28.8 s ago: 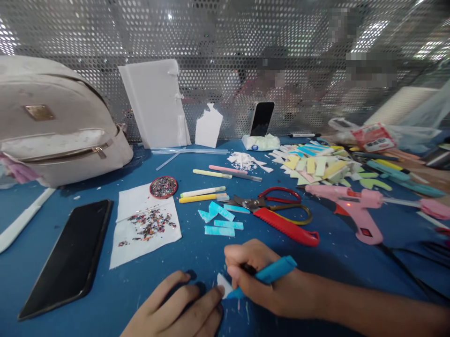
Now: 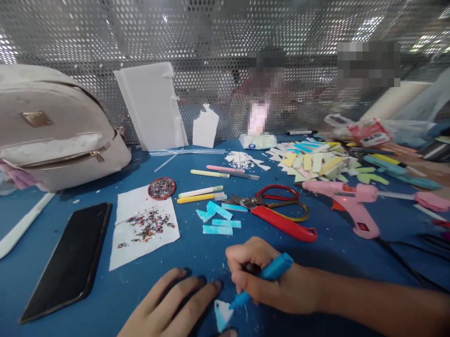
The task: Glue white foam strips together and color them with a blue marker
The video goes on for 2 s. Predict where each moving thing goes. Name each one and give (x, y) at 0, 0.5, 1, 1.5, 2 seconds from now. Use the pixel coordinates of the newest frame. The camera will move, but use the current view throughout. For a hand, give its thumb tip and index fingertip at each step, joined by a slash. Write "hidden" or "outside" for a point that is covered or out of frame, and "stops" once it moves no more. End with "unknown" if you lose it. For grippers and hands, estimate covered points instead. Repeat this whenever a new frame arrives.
blue marker: (262, 280) (260, 285) (265, 300) (271, 320) (267, 306)
right hand: (224, 286)/(251, 287) (228, 295)/(247, 293) (234, 306)/(245, 303) (242, 326)/(243, 319) (238, 312)/(242, 309)

